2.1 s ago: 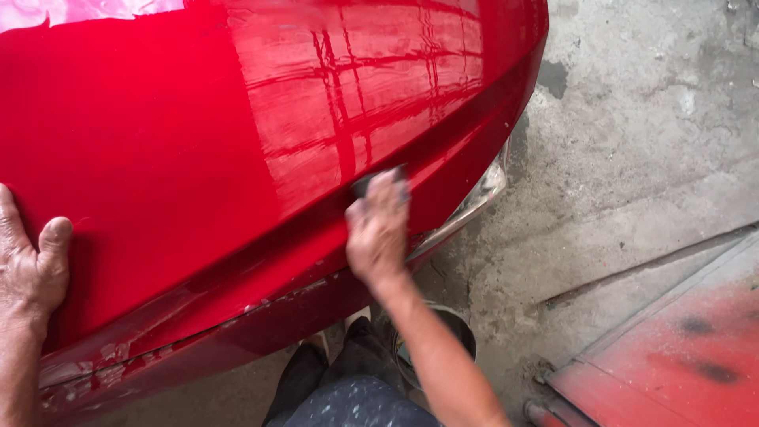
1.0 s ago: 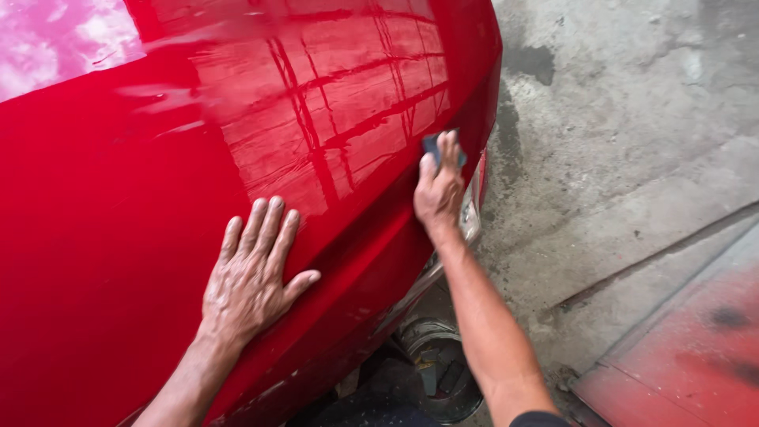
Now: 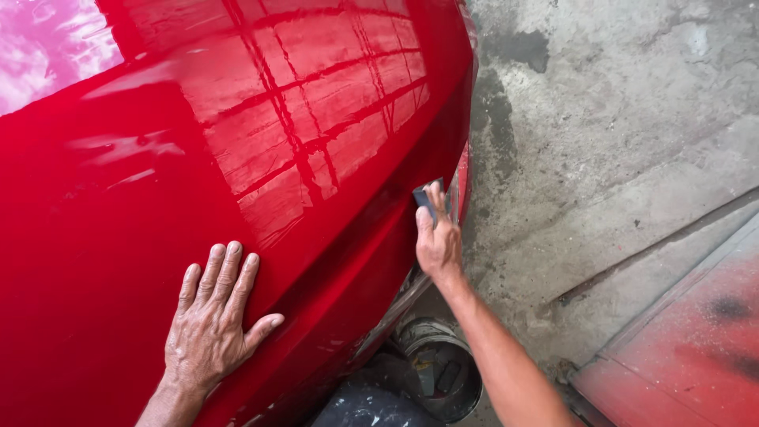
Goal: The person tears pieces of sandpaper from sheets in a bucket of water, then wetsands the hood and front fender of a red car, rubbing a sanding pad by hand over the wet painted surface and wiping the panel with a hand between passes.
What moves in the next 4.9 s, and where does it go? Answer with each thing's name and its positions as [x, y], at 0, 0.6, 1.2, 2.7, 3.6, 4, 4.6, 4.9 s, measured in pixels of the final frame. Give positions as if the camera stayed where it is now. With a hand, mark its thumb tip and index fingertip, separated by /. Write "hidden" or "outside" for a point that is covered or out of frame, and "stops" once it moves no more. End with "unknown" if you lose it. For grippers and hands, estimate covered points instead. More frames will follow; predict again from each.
dark gray sandpaper pad: [432, 199] [454, 140] [442, 173] [400, 265] [292, 367] [327, 342] [326, 333] [357, 327]
left hand: [281, 317]/[251, 255] [280, 320]/[249, 259] [279, 319]/[247, 259] [281, 313]/[250, 253] [297, 287]/[267, 228] [296, 286]/[265, 228] [286, 277]/[266, 229] [290, 279]/[266, 228]
right hand: [428, 195]/[442, 172] [453, 147]/[465, 134] [435, 176]/[442, 166] [390, 275]/[406, 243] [293, 370]/[315, 336] [318, 351]/[344, 319] [314, 349]/[329, 314] [343, 333]/[368, 305]

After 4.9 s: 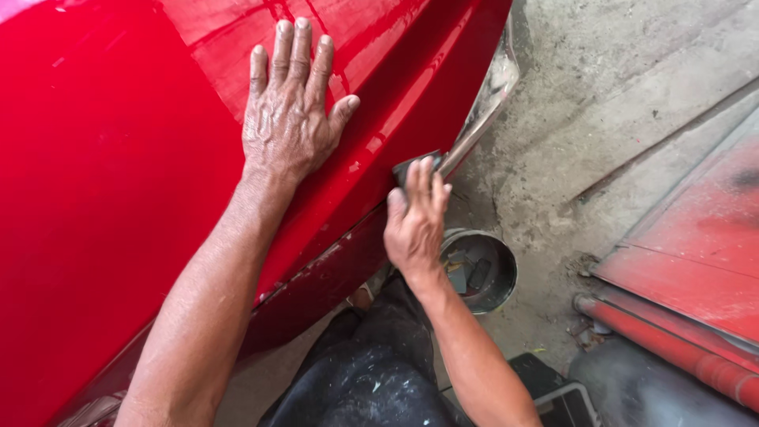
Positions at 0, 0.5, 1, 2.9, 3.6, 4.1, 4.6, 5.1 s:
dark gray sandpaper pad: [419, 172] [431, 155] [530, 106] [488, 261] [431, 95] [171, 317] [415, 55] [386, 69]
left hand: [355, 97]/[323, 35] [362, 100]/[327, 35] [348, 101]/[311, 32] [295, 271]/[260, 202] [239, 327]/[179, 280] outside [9, 390]/outside [26, 377]/outside
right hand: [405, 178]/[428, 149] [423, 157]/[443, 128] [544, 102]/[528, 85] [498, 250]/[486, 241] [433, 95]/[421, 92] [182, 342]/[170, 300] [381, 72]/[403, 43] [361, 70]/[389, 27]

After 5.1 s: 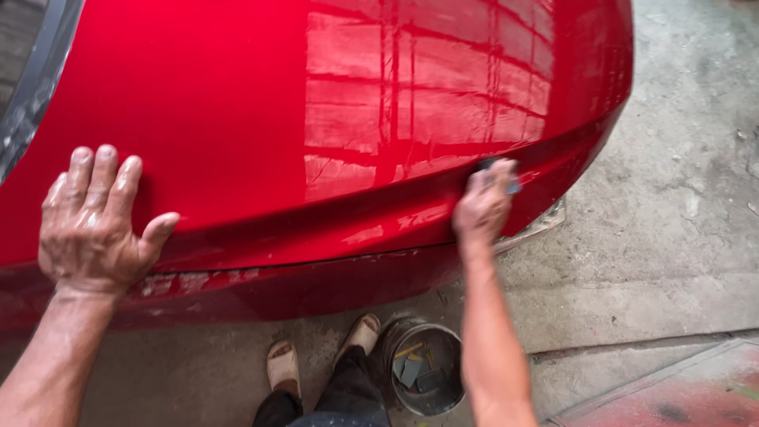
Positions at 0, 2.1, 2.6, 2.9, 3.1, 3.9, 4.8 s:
dark gray sandpaper pad: [496, 176] [206, 231] [210, 226] [162, 222] [272, 208] [143, 123] [111, 159]
right hand: [484, 167]/[509, 155] [239, 259]/[189, 237] [230, 257]/[185, 228] [204, 251]/[156, 224] [277, 238]/[241, 210] [170, 158]/[150, 119] [122, 178]/[108, 148]

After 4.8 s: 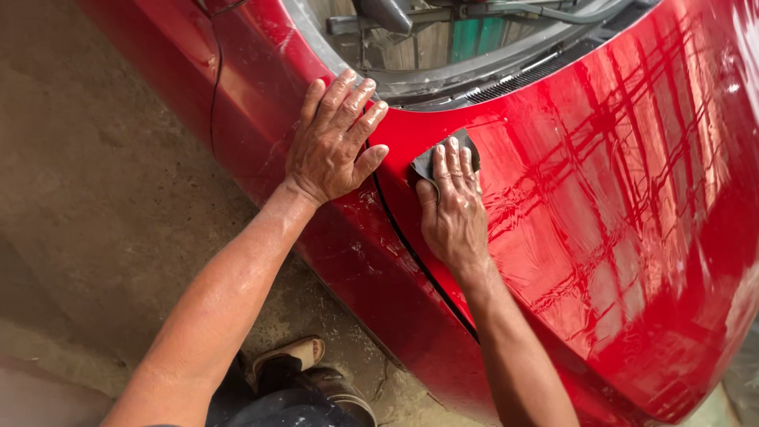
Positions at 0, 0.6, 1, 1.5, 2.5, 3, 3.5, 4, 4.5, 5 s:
dark gray sandpaper pad: [446, 160] [493, 136] [459, 139] [395, 126] [387, 124] [375, 103] [380, 122] [346, 88] [547, 361] outside
left hand: [389, 146]/[382, 101] [391, 156]/[385, 113] [377, 141]/[377, 110] [352, 121]/[358, 84] [329, 114]/[303, 63] [335, 117]/[309, 60] [342, 130]/[308, 66] [342, 125]/[305, 61] [364, 122]/[339, 56] [491, 222]/[490, 154]
right hand: [441, 176]/[448, 151] [492, 157]/[500, 137] [450, 168]/[456, 135] [387, 176]/[390, 136] [366, 158]/[370, 114] [364, 155]/[371, 109] [351, 147]/[351, 96] [336, 126]/[342, 75] [584, 384]/[564, 346] outside

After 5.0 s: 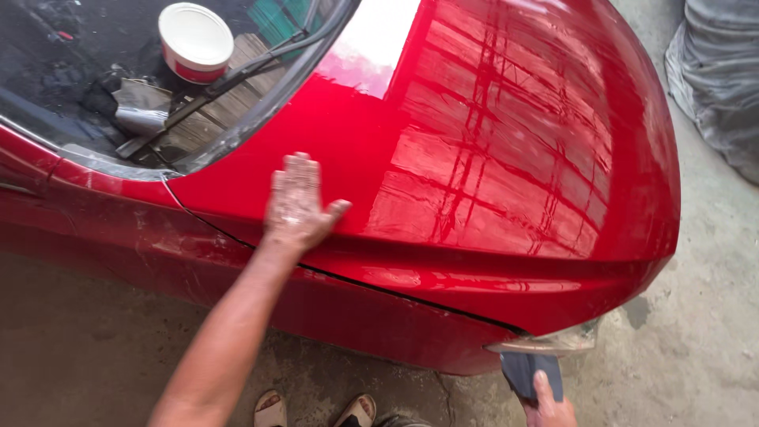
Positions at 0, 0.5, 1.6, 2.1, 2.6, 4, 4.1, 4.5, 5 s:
dark gray sandpaper pad: [531, 375] [521, 371] [367, 203] hidden hidden [388, 275] [373, 268] [303, 177] [279, 190]
left hand: [346, 201]/[310, 158] [478, 283]/[470, 226] [340, 169]/[315, 127] [256, 227]/[241, 189] [246, 236]/[201, 192] [379, 318]/[397, 261] [359, 297]/[381, 252] [302, 175]/[304, 155] [285, 207]/[290, 176]
right hand: [541, 372]/[538, 353] [543, 376]/[526, 360] [358, 174]/[369, 152] unknown

